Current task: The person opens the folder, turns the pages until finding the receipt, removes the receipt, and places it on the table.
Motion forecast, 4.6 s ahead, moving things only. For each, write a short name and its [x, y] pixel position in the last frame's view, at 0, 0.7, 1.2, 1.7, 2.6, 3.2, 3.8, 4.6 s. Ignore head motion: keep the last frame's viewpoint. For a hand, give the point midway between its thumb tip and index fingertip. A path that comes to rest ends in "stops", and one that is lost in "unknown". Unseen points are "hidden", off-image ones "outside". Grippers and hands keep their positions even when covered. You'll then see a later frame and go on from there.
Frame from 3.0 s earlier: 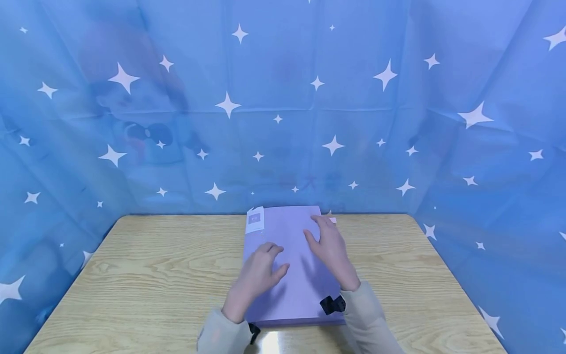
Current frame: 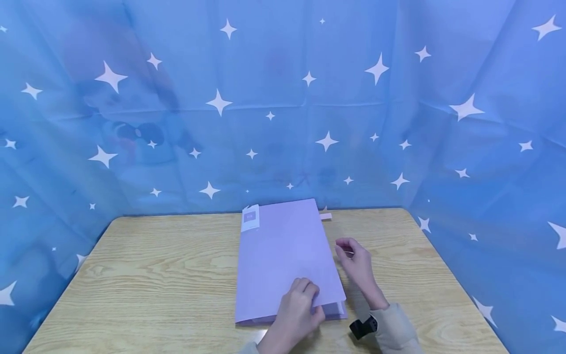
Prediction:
purple folder: [284, 258] [282, 256] [278, 255] [272, 255] [249, 262] [242, 259] stops
left hand: [325, 302] [314, 291] [307, 284] [290, 280] [240, 274] [205, 276] [154, 281] [131, 300]
right hand: [344, 246] [328, 251] [323, 257] [319, 261] stops

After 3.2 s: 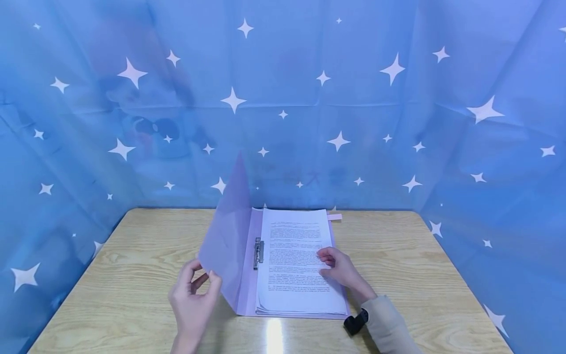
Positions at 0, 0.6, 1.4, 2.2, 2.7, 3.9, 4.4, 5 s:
left hand: [216, 268] [168, 270] [145, 288] [149, 309] [157, 309] [209, 287] [210, 283] [214, 279]

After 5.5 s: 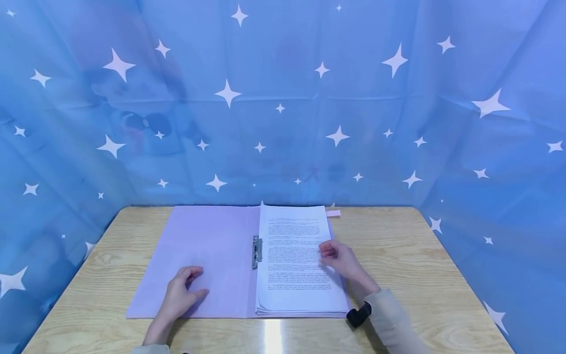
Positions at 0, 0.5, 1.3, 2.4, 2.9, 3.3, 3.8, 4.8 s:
white printed page: [298, 258] [298, 258] [299, 256] [299, 253] [298, 252] [296, 249] [290, 247] [278, 242]
left hand: [211, 281] [212, 281] [211, 281] [211, 281] [210, 281] [210, 281] [210, 281] [224, 266]
right hand: [328, 254] [336, 217] [332, 212] [333, 221] [328, 229] [323, 227] [310, 222] [282, 218]

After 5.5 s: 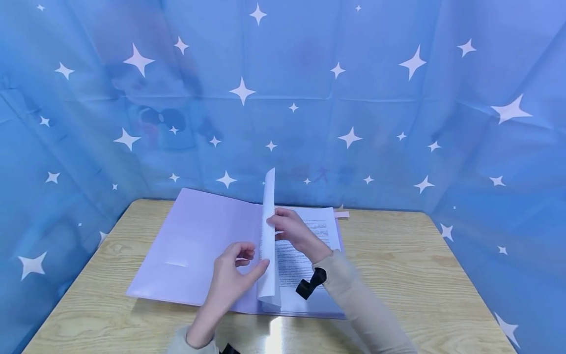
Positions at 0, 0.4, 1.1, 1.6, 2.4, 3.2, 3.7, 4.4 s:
white printed page: [269, 241] [262, 242] [260, 248] [248, 246] [241, 250] stops
left hand: [268, 257] [270, 264] [245, 266] [223, 264] [211, 266] [210, 277] [212, 280] [213, 281]
right hand: [272, 219] [265, 221] [260, 225] [263, 227] [287, 228] [310, 228] [319, 226] [337, 211]

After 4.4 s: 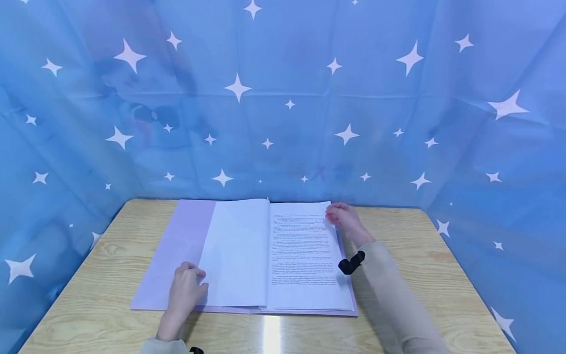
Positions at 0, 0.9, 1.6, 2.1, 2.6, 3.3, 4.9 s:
white printed page: [306, 255] [306, 255] [304, 253] [304, 251] [304, 250] [304, 248] [292, 243]
right hand: [335, 208] [341, 199] [339, 200] [337, 207] [334, 213] [331, 220] [307, 210]

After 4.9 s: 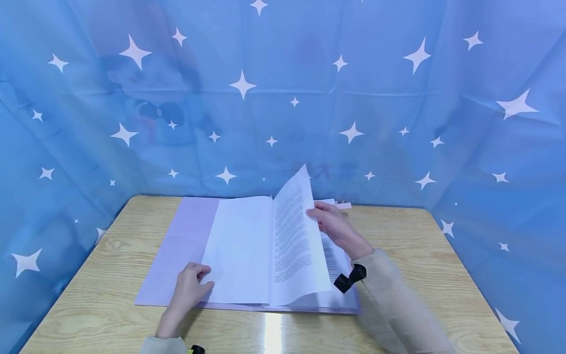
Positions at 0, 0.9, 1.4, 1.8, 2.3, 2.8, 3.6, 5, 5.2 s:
white printed page: [297, 242] [284, 234] [273, 234] [265, 235] [257, 239] [253, 244] [249, 248] [238, 246] [238, 247]
left hand: [217, 279] [217, 278] [217, 278] [220, 277] [226, 262] [242, 255] [230, 262] [208, 268] [209, 274]
right hand: [310, 209] [291, 205] [279, 204] [271, 206] [262, 209] [255, 212] [251, 215] [280, 219] [286, 219]

